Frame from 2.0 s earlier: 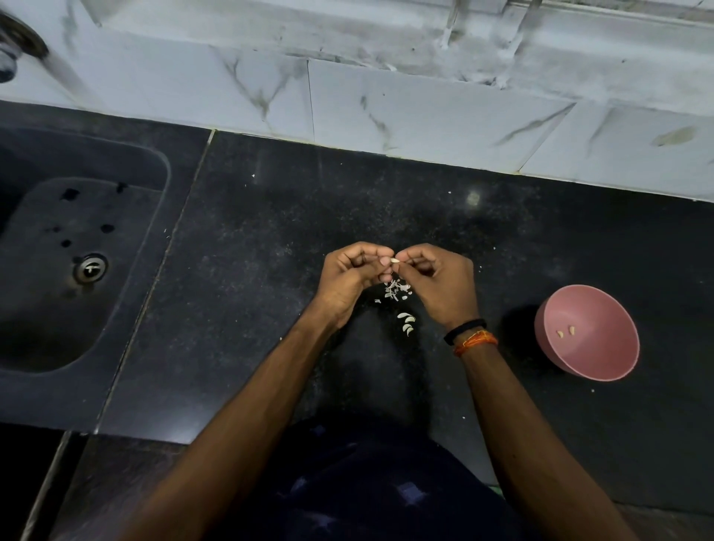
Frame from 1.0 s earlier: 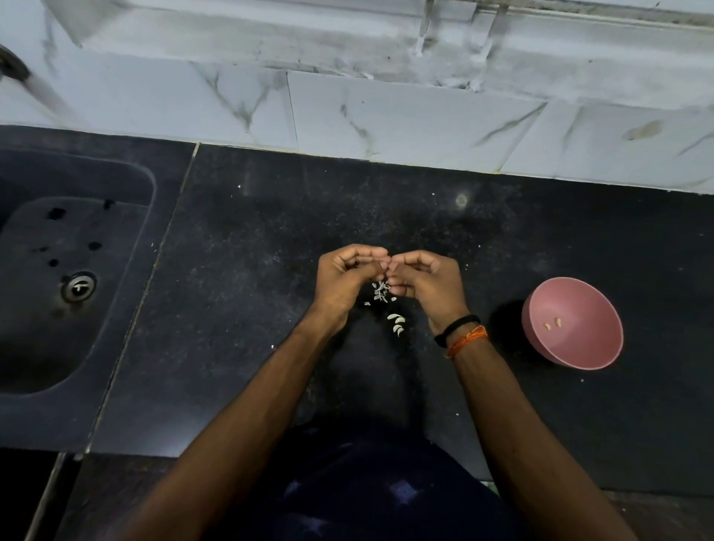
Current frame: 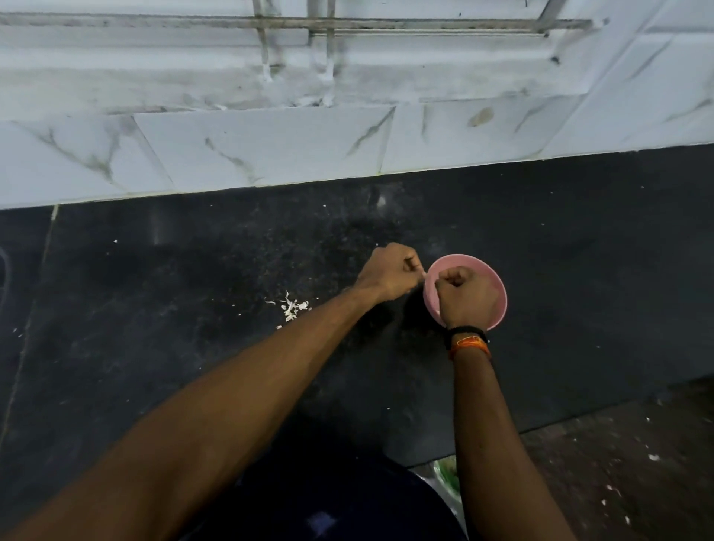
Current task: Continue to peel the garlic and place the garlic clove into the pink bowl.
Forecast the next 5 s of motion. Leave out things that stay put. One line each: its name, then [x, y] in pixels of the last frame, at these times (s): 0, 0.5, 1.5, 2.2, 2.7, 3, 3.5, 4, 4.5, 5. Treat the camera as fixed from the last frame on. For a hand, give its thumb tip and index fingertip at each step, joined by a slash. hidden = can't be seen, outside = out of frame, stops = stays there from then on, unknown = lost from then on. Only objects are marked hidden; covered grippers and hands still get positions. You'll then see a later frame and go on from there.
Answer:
small garlic clove: [424, 274] [427, 279] [443, 298] stops
left hand: [418, 277]/[420, 278] [417, 283]/[428, 281] [278, 314]/[281, 310] [277, 311]/[280, 308] [285, 304]/[287, 297] [280, 299]/[282, 291] [277, 294]/[279, 293] [278, 294]/[281, 292] [278, 296]/[279, 293] [280, 304]/[281, 290]
right hand: [448, 282]/[441, 291] [462, 290]/[454, 289] [306, 333]/[301, 332] [307, 333]/[302, 333] [290, 298]/[289, 292] [287, 293]/[285, 289] [285, 288]/[283, 289] [294, 284]/[287, 289] [292, 293]/[285, 297] [287, 296]/[282, 301]

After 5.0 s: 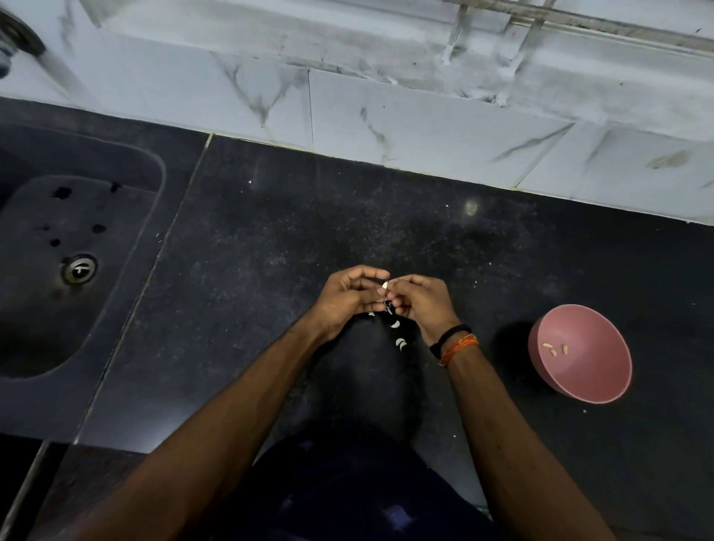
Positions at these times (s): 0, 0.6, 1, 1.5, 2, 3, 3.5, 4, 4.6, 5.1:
left hand: [384, 294]/[387, 280] [373, 292]/[379, 280] [371, 291]/[376, 281] [368, 292]/[375, 287] [369, 294]/[375, 289] [374, 300]/[380, 295] [379, 299]/[385, 296] [382, 295]/[384, 292] stops

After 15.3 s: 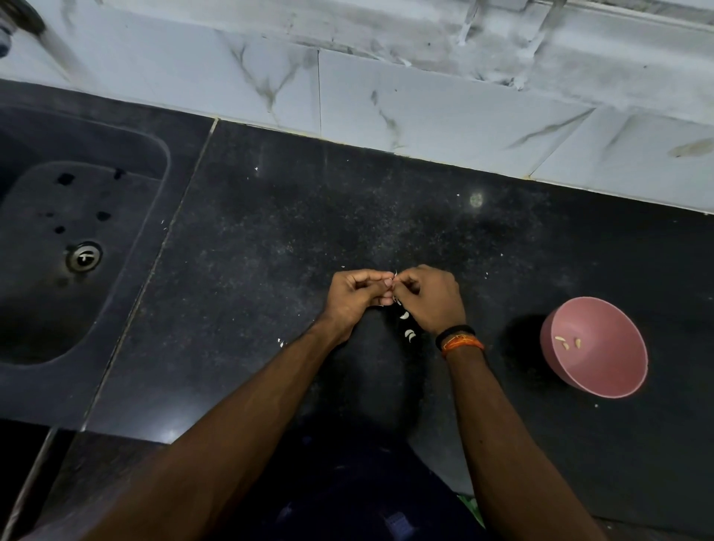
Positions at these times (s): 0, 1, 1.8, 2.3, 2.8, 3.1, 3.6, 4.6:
left hand: [388, 286]/[391, 279] [381, 286]/[388, 277] [380, 286]/[382, 281] [376, 279]/[380, 274] [377, 277]/[381, 273] [379, 281]/[382, 276] [378, 286]/[382, 280] [384, 285]/[384, 281]

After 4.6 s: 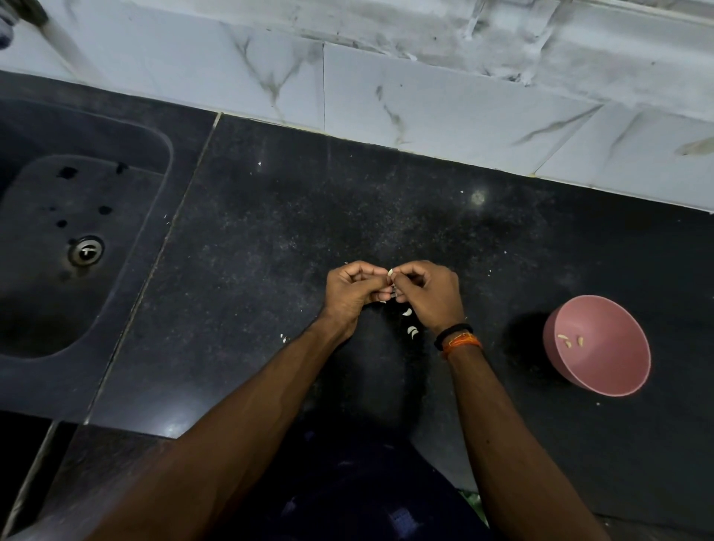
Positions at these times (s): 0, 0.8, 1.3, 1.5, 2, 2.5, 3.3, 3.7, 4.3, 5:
right hand: [397, 275]/[392, 275] [393, 277]/[394, 280] [401, 279]/[396, 278] [400, 279]/[396, 278] [398, 284]/[391, 288] [391, 289]/[393, 294] [398, 285]/[393, 289] [398, 285]/[398, 285] stops

